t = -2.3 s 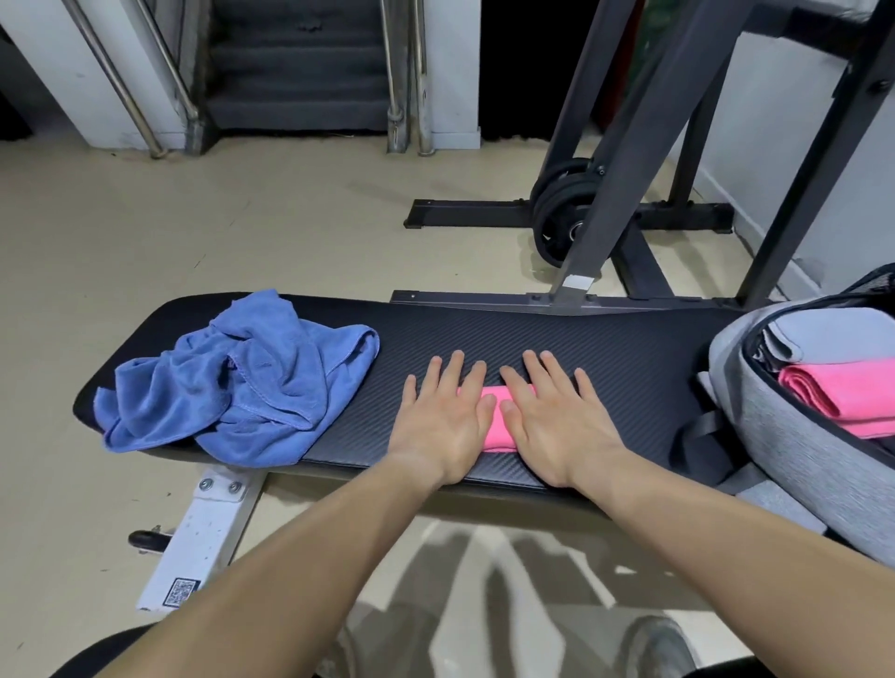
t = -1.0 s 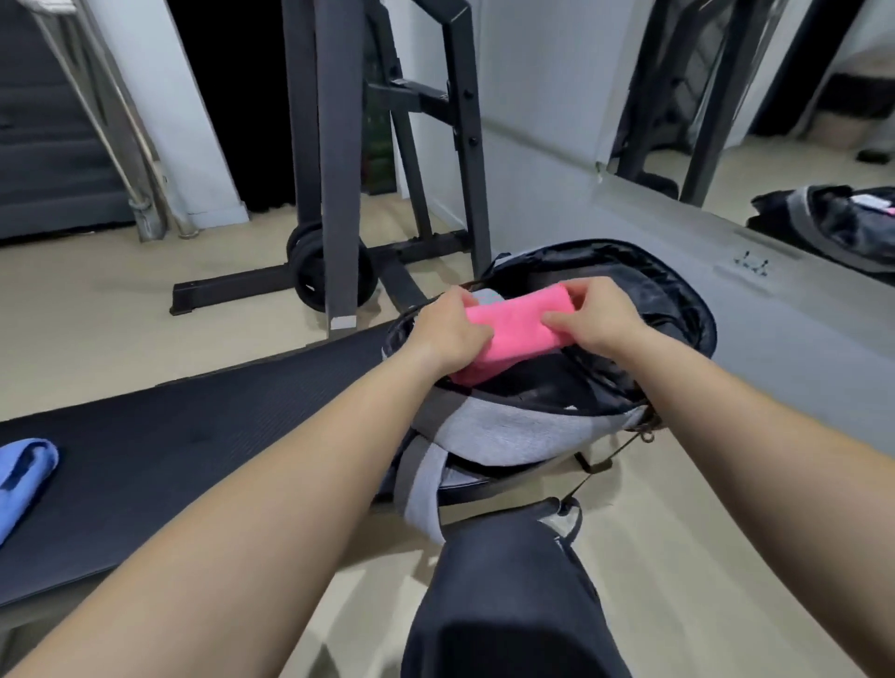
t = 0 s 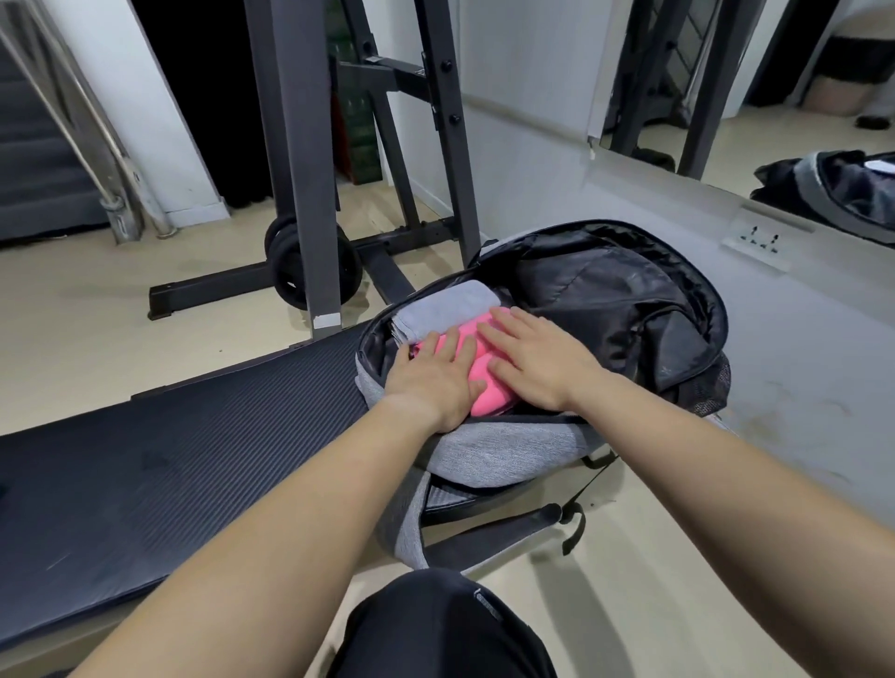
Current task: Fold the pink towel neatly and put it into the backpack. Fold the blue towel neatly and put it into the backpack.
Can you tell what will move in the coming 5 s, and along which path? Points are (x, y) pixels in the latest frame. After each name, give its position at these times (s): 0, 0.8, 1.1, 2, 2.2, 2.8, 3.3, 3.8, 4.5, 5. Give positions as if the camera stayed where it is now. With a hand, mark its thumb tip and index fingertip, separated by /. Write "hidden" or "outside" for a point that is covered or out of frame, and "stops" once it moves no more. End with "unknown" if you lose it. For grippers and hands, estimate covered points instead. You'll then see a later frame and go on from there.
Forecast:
pink towel: (489, 375) (483, 369) (476, 370) (466, 385) stops
left hand: (483, 375)/(469, 332) (473, 369)/(465, 335) (460, 360)/(448, 336) outside outside outside outside (12, 581)/(15, 510) outside outside
right hand: (491, 358)/(481, 322) (477, 364)/(479, 329) (470, 348)/(473, 313) outside outside outside outside (126, 417)/(133, 410) (22, 579)/(19, 568) outside

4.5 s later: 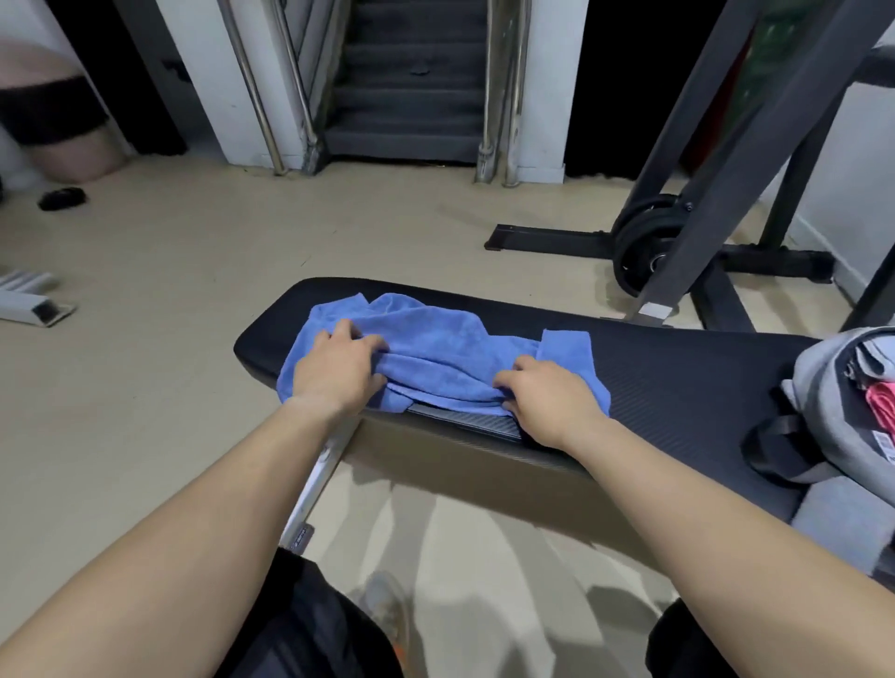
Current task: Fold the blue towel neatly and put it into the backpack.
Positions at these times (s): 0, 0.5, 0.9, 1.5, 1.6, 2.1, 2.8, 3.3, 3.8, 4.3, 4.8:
blue towel: (445, 363) (435, 257) (588, 255) (591, 370) (589, 371) (593, 373) (599, 378) (579, 369) (595, 369) (623, 370) (606, 364)
left hand: (382, 373)/(384, 345) (357, 187)/(376, 189) (490, 189)/(506, 195) (529, 337)/(511, 333) (536, 348)/(521, 350) (542, 343)/(535, 353) (572, 344)/(581, 346) (483, 354)/(491, 356) (562, 341)/(571, 299) (569, 323)/(567, 326) (518, 312)/(513, 306)
right hand: (503, 397)/(496, 389) (523, 235)/(507, 239) (683, 202)/(651, 199) (655, 361)/(675, 358) (643, 370)/(648, 364) (659, 361)/(659, 369) (609, 337)/(611, 344) (653, 315)/(650, 322) (604, 331)/(598, 283) (681, 356)/(677, 357) (707, 347)/(749, 379)

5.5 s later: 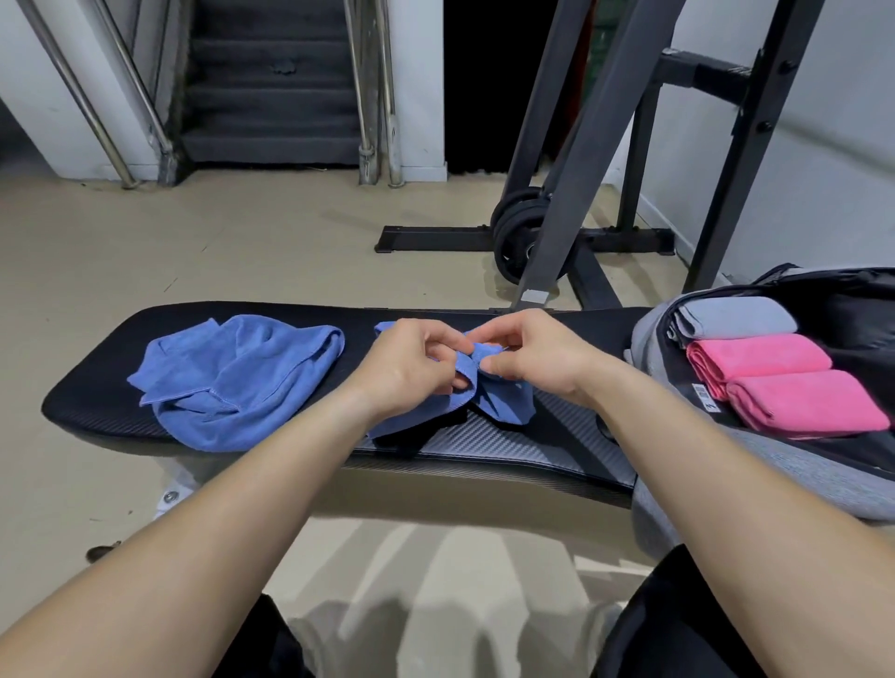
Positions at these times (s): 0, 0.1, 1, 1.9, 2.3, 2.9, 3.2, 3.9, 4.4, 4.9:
blue towel: (468, 386) (468, 385) (476, 388) (470, 331) (447, 333) (473, 340) (474, 338) (477, 343) (462, 340) (452, 237)
left hand: (444, 370)/(469, 356) (459, 371)/(468, 360) (491, 359)/(471, 360) (427, 335)/(430, 351) (412, 307)/(404, 303) (363, 390)/(367, 387) (337, 359)/(349, 340) (347, 354)/(344, 356) (309, 333)/(325, 318) (254, 98)/(283, 96)
right hand: (483, 364)/(461, 350) (484, 363)/(472, 344) (486, 369)/(482, 354) (486, 198)/(473, 206) (452, 207)/(441, 215) (557, 203)/(544, 212) (591, 221)/(577, 230) (612, 245)/(598, 254) (599, 247)/(582, 257) (693, 113)/(676, 119)

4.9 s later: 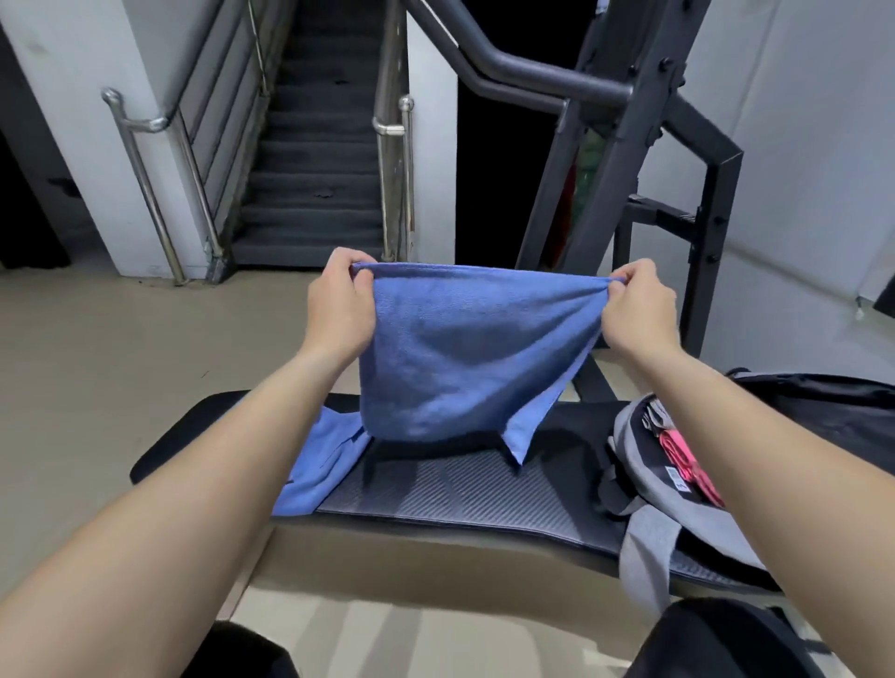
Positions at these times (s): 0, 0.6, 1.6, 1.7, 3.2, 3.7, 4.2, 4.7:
blue towel: (473, 352) (485, 436) (489, 452) (484, 454) (471, 457) (470, 461) (461, 462) (456, 461)
left hand: (356, 271)/(371, 268) (350, 305)/(359, 303) (374, 325)/(380, 325) (381, 346)/(390, 348) (364, 480)/(376, 477) (449, 421)/(450, 406) (417, 449)/(402, 419) (379, 450)/(384, 435)
right hand: (625, 281)/(616, 282) (606, 303)/(596, 308) (597, 327)/(590, 330) (585, 348)/(577, 351) (573, 479)/(571, 478) (498, 434)/(494, 414) (492, 460)/(510, 424) (480, 459)/(476, 426)

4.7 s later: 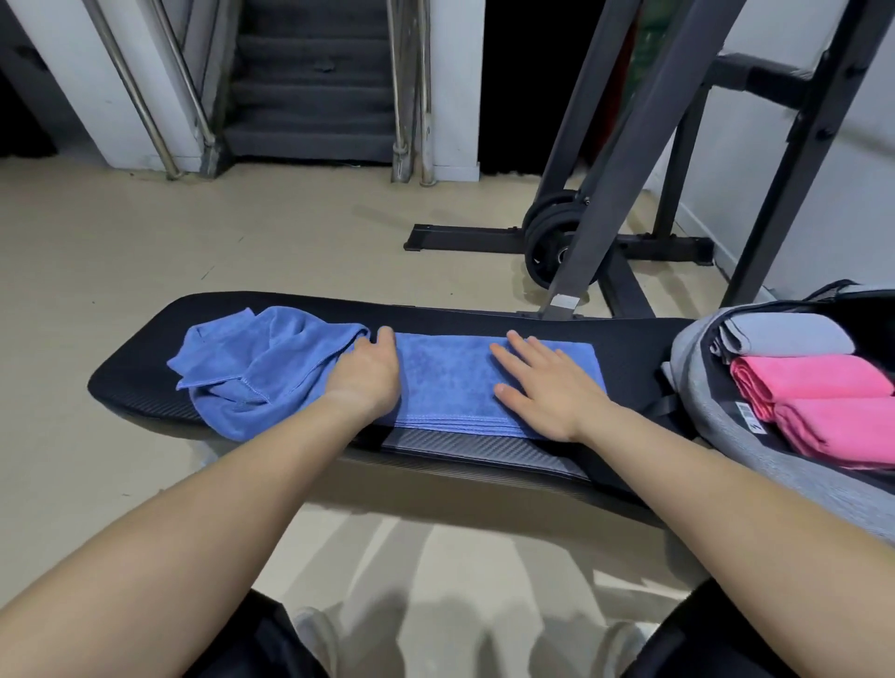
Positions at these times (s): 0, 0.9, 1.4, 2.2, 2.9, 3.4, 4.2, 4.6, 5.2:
blue towel: (468, 384) (453, 369) (497, 389) (499, 388) (486, 395) (504, 409) (485, 380) (488, 390) (480, 402)
left hand: (374, 368)/(381, 351) (422, 299)/(434, 285) (513, 342)/(522, 326) (492, 365)/(493, 334) (451, 363)/(431, 342) (491, 358)/(484, 345) (440, 346)/(440, 331) (434, 377)/(440, 364) (462, 397)/(434, 402)
right hand: (498, 384)/(496, 343) (422, 392)/(434, 348) (550, 393)/(551, 353) (512, 356)/(508, 323) (505, 382)/(523, 363) (517, 387)/(514, 339) (529, 364)/(520, 344) (536, 383)/(531, 369) (487, 392)/(530, 396)

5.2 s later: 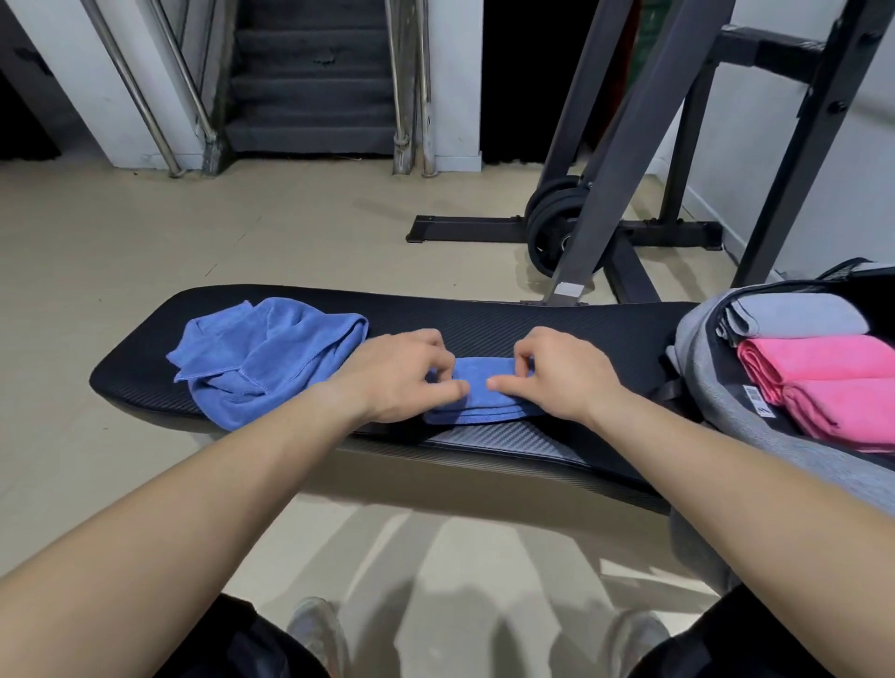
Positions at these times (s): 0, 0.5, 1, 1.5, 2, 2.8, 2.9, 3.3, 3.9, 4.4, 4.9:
pink towel: (846, 411) (846, 411) (846, 411) (846, 411) (846, 411) (846, 411) (846, 411) (846, 411) (846, 411) (846, 411) (882, 393)
blue towel: (478, 390) (496, 394) (490, 395) (493, 398) (771, 336) outside outside outside outside outside outside
left hand: (460, 384)/(431, 391) (477, 352)/(461, 357) (475, 354)/(464, 355) (480, 388)/(464, 373) (768, 314)/(712, 295) outside outside/(894, 384) outside/(886, 408) outside/(862, 436) outside outside
right hand: (486, 379)/(529, 382) (505, 348)/(527, 364) (498, 355)/(503, 335) (503, 398)/(520, 379) (800, 334)/(822, 301) outside outside outside outside outside outside

